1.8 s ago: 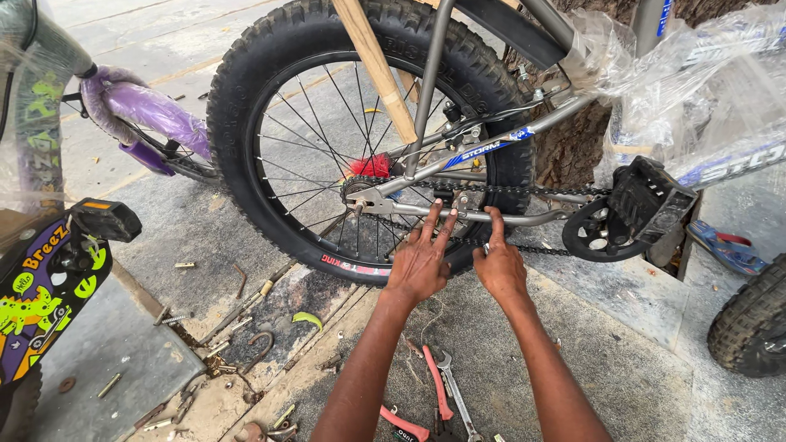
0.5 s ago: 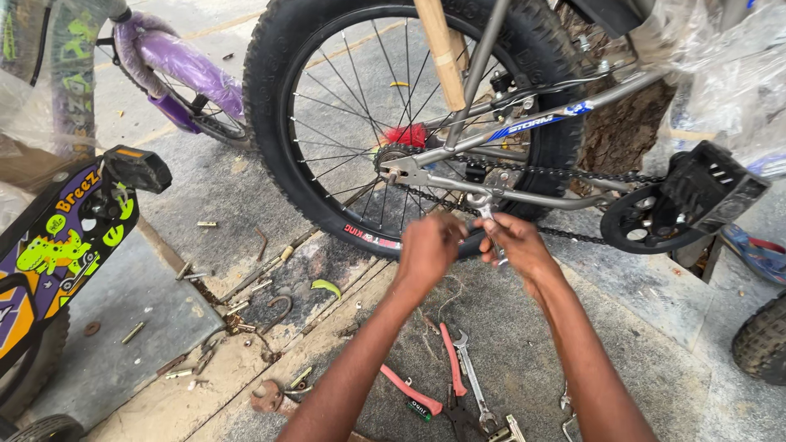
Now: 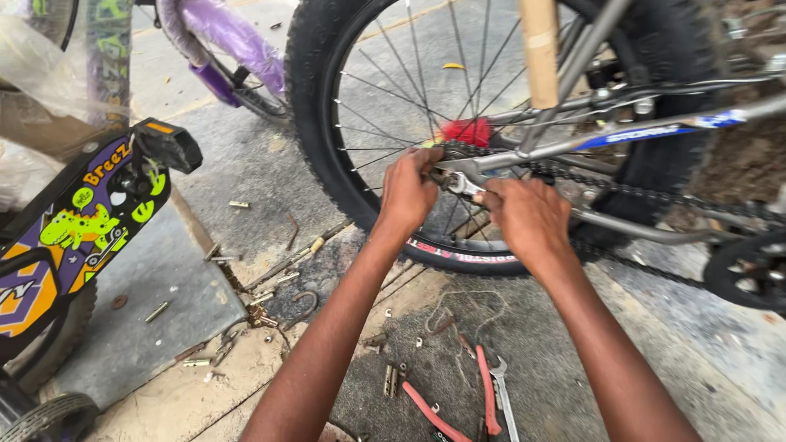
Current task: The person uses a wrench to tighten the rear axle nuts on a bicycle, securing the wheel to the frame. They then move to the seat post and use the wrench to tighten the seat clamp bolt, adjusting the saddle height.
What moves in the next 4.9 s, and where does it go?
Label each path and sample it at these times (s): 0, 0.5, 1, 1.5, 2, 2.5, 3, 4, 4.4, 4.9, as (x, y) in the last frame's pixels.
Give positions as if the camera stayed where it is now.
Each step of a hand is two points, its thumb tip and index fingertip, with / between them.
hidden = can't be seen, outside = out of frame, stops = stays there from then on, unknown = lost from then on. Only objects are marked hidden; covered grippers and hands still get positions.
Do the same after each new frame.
silver open-end wrench: (467, 187) (470, 191) (474, 238) (501, 236) (482, 211) (478, 189) (473, 195) (462, 201) stops
small metal axle nut: (436, 174) (442, 183) (440, 179) (444, 179) (437, 184) (442, 179) (443, 180) (452, 181) stops
left hand: (422, 179)/(437, 152) (422, 177)/(440, 161) (426, 193)/(434, 165) (458, 238)/(463, 233) (434, 194)/(432, 178) (440, 187)/(442, 170) (439, 190)/(432, 165) (457, 181)/(446, 174) (458, 183)/(452, 175) (453, 183)/(445, 174)
right hand: (484, 197)/(485, 191) (487, 199)/(487, 196) (479, 216)/(470, 222) (524, 236)/(523, 229) (505, 225)/(495, 212) (507, 201)/(493, 189) (486, 206)/(481, 193) (462, 215)/(458, 222) (464, 216)/(470, 224) (458, 220)/(460, 228)

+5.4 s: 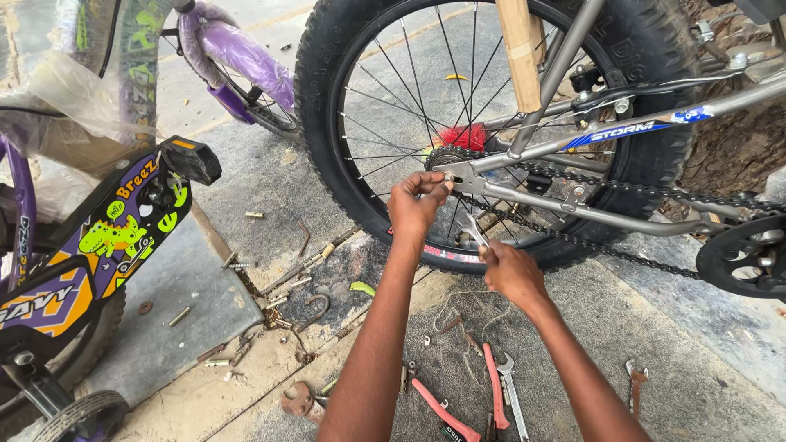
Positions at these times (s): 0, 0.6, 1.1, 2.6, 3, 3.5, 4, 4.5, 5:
silver open-end wrench: (476, 235) (469, 203) (464, 201) (468, 202) (471, 206) (468, 206) (275, 313) (268, 327) (266, 312)
rusty round washer: (145, 307) (145, 307) (145, 307) (145, 307) (145, 307) (145, 307) (145, 307) (213, 288) (285, 267)
left hand: (450, 185)/(443, 179) (453, 191)/(443, 184) (449, 189)/(440, 183) (446, 220)/(447, 182) (456, 228)/(449, 192) (407, 241)/(405, 214) (206, 304)/(206, 292) (164, 313)/(161, 301) (215, 325)/(197, 310)
right hand: (486, 251)/(484, 259) (477, 217)/(482, 207) (468, 215)/(468, 217) (467, 215)/(464, 230) (469, 217)/(462, 231) (457, 225)/(453, 236) (275, 325)/(276, 331) (266, 336)/(270, 336) (274, 318)/(273, 318)

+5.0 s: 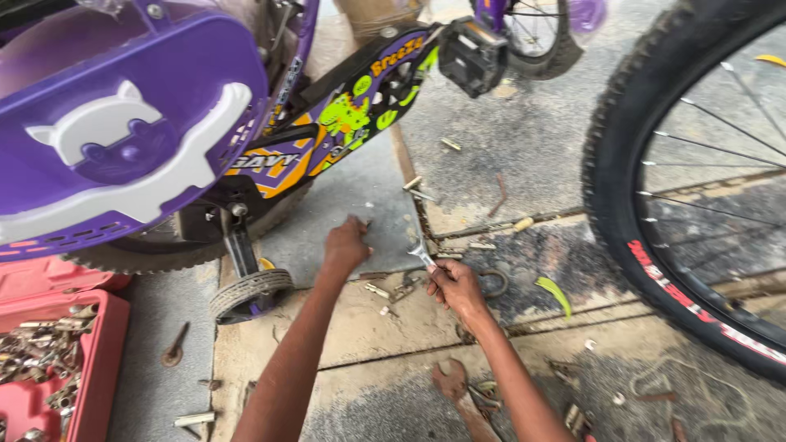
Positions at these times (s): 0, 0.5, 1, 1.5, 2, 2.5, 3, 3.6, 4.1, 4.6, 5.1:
silver open-end wrench: (427, 260) (608, 282) outside outside (783, 243) (785, 241) (767, 232) (758, 232) (782, 231) outside (781, 237)
rusty round washer: (469, 226) (573, 239) (771, 227) (769, 211) (775, 215) (770, 212) (769, 208) hidden hidden (766, 207) (772, 213)
left hand: (373, 250)/(362, 231) (556, 237)/(563, 223) (718, 216)/(733, 212) (739, 192)/(752, 186) (739, 197)/(764, 196) (708, 203)/(752, 207) (712, 201)/(757, 200) (718, 210)/(767, 209) (742, 207)/(769, 199) (737, 200)/(740, 191) (752, 211)/(748, 201)
right hand: (434, 269)/(430, 269) (608, 296)/(601, 289) outside outside outside/(785, 245) outside (781, 255)/(777, 242) (772, 263)/(772, 242) outside outside outside

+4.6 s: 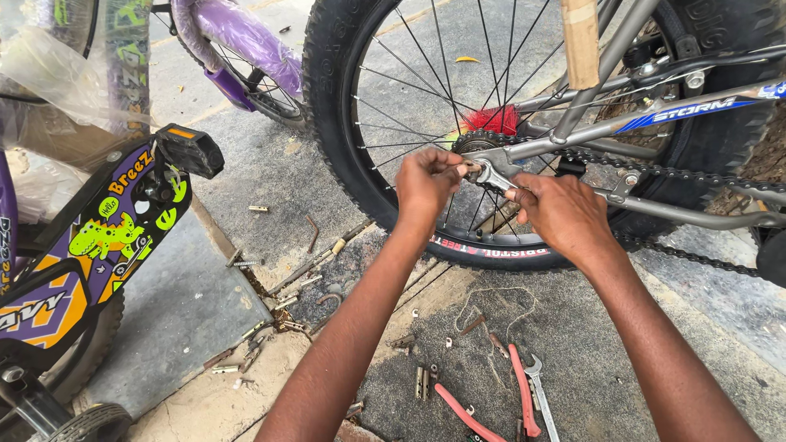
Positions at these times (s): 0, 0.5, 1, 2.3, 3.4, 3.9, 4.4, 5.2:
small metal axle nut: (463, 168) (466, 175) (468, 173) (466, 175) (476, 178) hidden hidden hidden
left hand: (461, 168)/(460, 160) (467, 174)/(463, 167) (468, 170)/(465, 167) (457, 190)/(457, 187) (477, 178)/(460, 176) (472, 181)/(461, 164) (474, 182)/(463, 163) (457, 167)/(465, 157)
right hand: (512, 196)/(512, 185) (518, 201)/(514, 192) (514, 201)/(508, 192) (501, 199)/(512, 188) (500, 198)/(510, 181) (495, 197)/(510, 193) (499, 200)/(509, 192) (499, 206)/(508, 204)

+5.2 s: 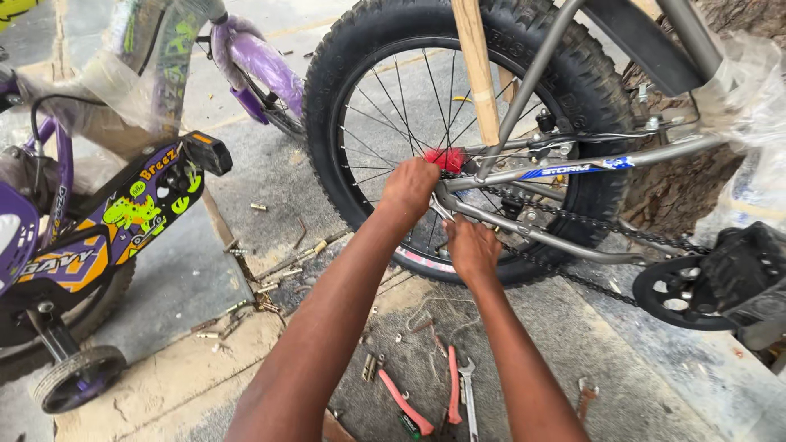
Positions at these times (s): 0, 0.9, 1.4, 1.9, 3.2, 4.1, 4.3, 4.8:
silver open-end wrench: (442, 211) (459, 217) stops
left hand: (419, 188)/(427, 181) (432, 203)/(425, 180) (428, 211)/(424, 180) (420, 209)/(423, 181) (431, 211)/(424, 189) (425, 201)/(426, 194) (417, 197)/(425, 193) (415, 193)/(427, 190)
right hand: (446, 223)/(456, 224) (459, 224)/(471, 228) (459, 227)/(473, 235) (449, 223)/(464, 240) (452, 225)/(467, 235) (450, 224)/(468, 230) stops

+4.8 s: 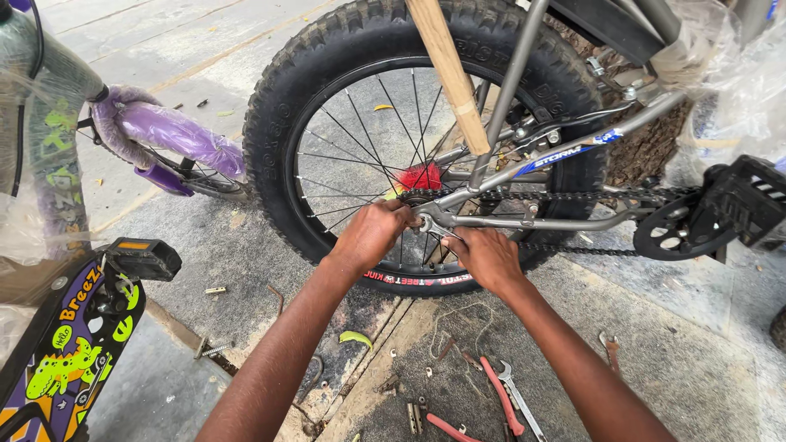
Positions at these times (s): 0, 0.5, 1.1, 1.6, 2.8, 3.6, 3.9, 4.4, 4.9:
right hand: (444, 242)/(455, 237) (443, 242)/(454, 243) (444, 242)/(461, 247) (449, 244)/(461, 248) (444, 239)/(454, 249) (450, 241)/(452, 247) (451, 241)/(451, 247) (450, 239)/(458, 254) (450, 240)/(460, 239)

